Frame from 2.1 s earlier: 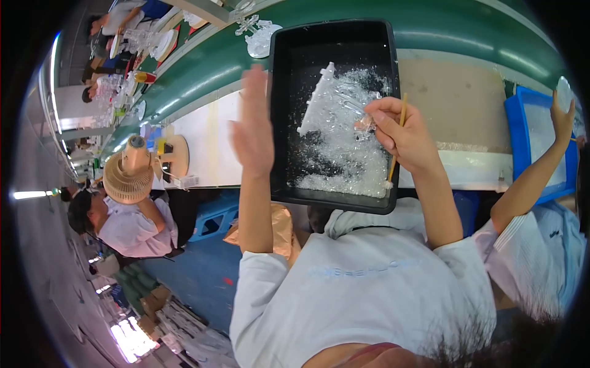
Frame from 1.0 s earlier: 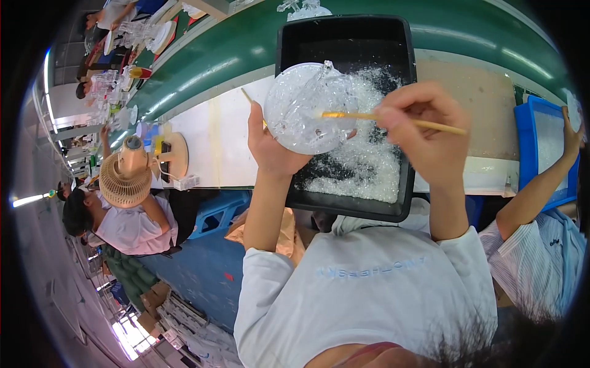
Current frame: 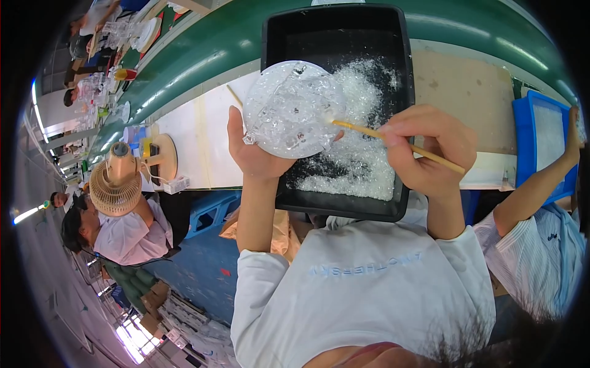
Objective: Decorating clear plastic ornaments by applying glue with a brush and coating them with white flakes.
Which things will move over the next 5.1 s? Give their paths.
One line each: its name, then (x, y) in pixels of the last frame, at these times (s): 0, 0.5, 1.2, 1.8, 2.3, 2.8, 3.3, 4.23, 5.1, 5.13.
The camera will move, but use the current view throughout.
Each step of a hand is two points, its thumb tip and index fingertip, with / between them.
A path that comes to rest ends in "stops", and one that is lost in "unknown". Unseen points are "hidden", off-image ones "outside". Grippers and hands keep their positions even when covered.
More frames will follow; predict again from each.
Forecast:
clear plastic ornament with round base: (293, 109) (293, 110) (294, 112) (293, 112) (292, 112) (291, 110) (400, 113) (460, 130) stops
clear plastic ornament with round base: (337, 2) (337, 2) (337, 2) (337, 2) (337, 2) (337, 2) (337, 2) (492, 27) outside outside
wooden glue brush: (394, 144) (403, 138) (382, 136) (381, 143) (390, 140) (396, 141) (476, 133) hidden hidden hidden
right hand: (394, 130)/(396, 123) (402, 130)/(406, 124) (383, 128)/(386, 122) (377, 135)/(379, 128) (391, 129)/(395, 123) (395, 134)/(400, 127) (449, 120)/(455, 96) outside unknown

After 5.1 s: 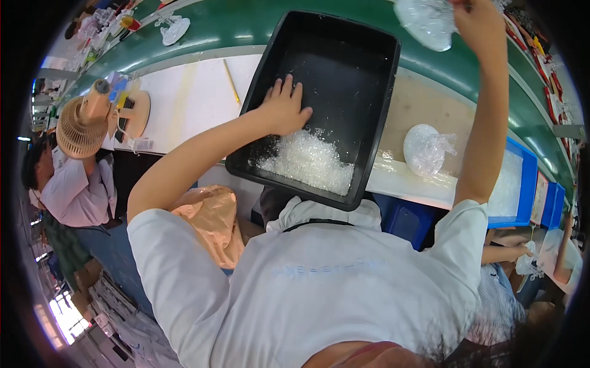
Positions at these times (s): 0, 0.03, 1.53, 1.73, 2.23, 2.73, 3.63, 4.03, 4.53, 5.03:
clear plastic ornament with round base: (427, 20) (415, 23) (338, 134) (337, 133) (340, 134) (333, 148) (342, 107) (343, 107) (315, 90) (311, 83)
wooden glue brush: hidden hidden (354, 98) (362, 98) (357, 92) (358, 98) (394, 90) (365, 81) (372, 105) (380, 136)
left hand: (317, 122)/(315, 91) (314, 124)/(308, 93) (309, 179)/(308, 176) (317, 167)/(321, 158) (313, 176)/(313, 176) (318, 185)/(315, 181) (335, 185)/(352, 169) (333, 141)/(338, 136) (275, 73)/(297, 69) (246, 66)/(290, 53)
right hand: (469, 12)/(466, 8) (457, 9)/(453, 5) (350, 130)/(322, 114) (358, 129)/(327, 119) (341, 132)/(334, 112) (325, 128)/(336, 110) (359, 82)/(368, 78) (358, 86)/(368, 88) (361, 96)/(362, 84) (363, 115)/(357, 98)

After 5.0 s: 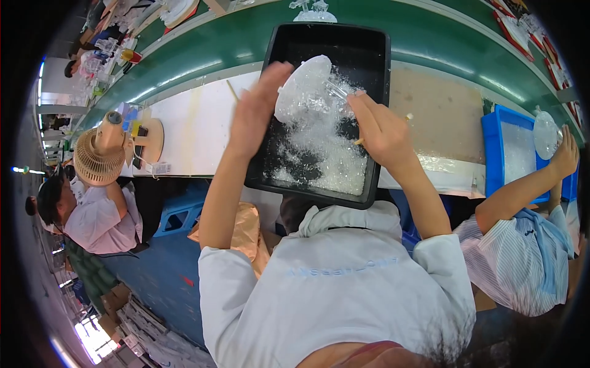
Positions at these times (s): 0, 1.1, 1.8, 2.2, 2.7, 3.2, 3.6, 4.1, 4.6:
clear plastic ornament with round base: (307, 90) (317, 95) (341, 108) (350, 103) (340, 101) (312, 104) (303, 99) (286, 113) (275, 117)
clear plastic ornament with round base: (314, 13) (314, 13) outside (307, 45) (318, 75) stops
wooden glue brush: (383, 130) (399, 133) (408, 161) (412, 155) (407, 157) (390, 146) (384, 140) (359, 100) (364, 143)
left hand: (244, 84)/(284, 66) (258, 62)/(281, 48) outside (292, 30)/(289, 22) (298, 62)/(300, 49) (269, 107)/(281, 76) (209, 106)/(252, 67) (240, 96)/(286, 88) (220, 113)/(268, 84)
right hand: (363, 113)/(354, 97) (368, 118)/(365, 109) (390, 142)/(389, 129) (399, 133)/(400, 118) (388, 131)/(385, 119) (367, 124)/(362, 116) (359, 118)/(353, 113) (330, 93)/(329, 74) (396, 151)/(384, 137)

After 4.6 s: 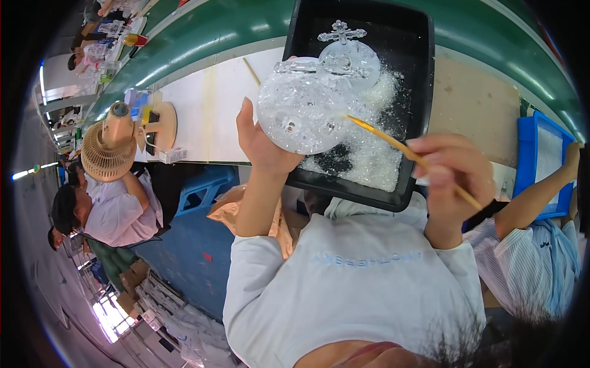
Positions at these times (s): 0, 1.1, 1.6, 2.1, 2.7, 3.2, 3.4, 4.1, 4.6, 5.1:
wooden glue brush: (412, 158) (374, 157) (374, 167) (383, 163) (385, 166) (376, 176) (372, 171) (367, 169) (370, 165) (370, 156)
left hand: (237, 102)/(293, 67) (239, 112)/(288, 68) (237, 112)/(284, 68) (235, 115)/(274, 72) (227, 121)/(269, 72) stops
right hand: (448, 177)/(434, 151) (376, 156)/(382, 149) (378, 166)/(379, 162) (384, 165)/(385, 161) (387, 166)/(390, 163) (382, 171)/(386, 167) (379, 166)/(383, 161) (372, 164)/(374, 156) (370, 162)/(375, 156) (372, 158)/(376, 151)

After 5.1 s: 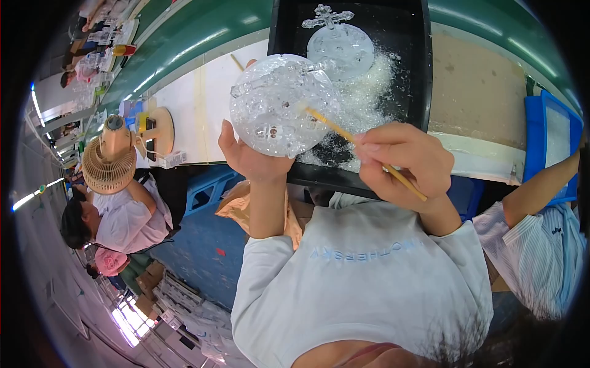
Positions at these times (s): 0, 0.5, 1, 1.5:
clear plastic ornament with round base: (281, 105) (323, 107) (334, 87) (329, 92)
wooden glue brush: (364, 152) (501, 166) (446, 155) (404, 130)
left hand: (212, 127)/(250, 69) (261, 104)/(301, 59) (287, 83)/(318, 46) (286, 88)/(310, 46)
right hand: (368, 153)/(370, 146) (517, 186)/(511, 138) (496, 210)/(472, 155) (418, 132)/(414, 117)

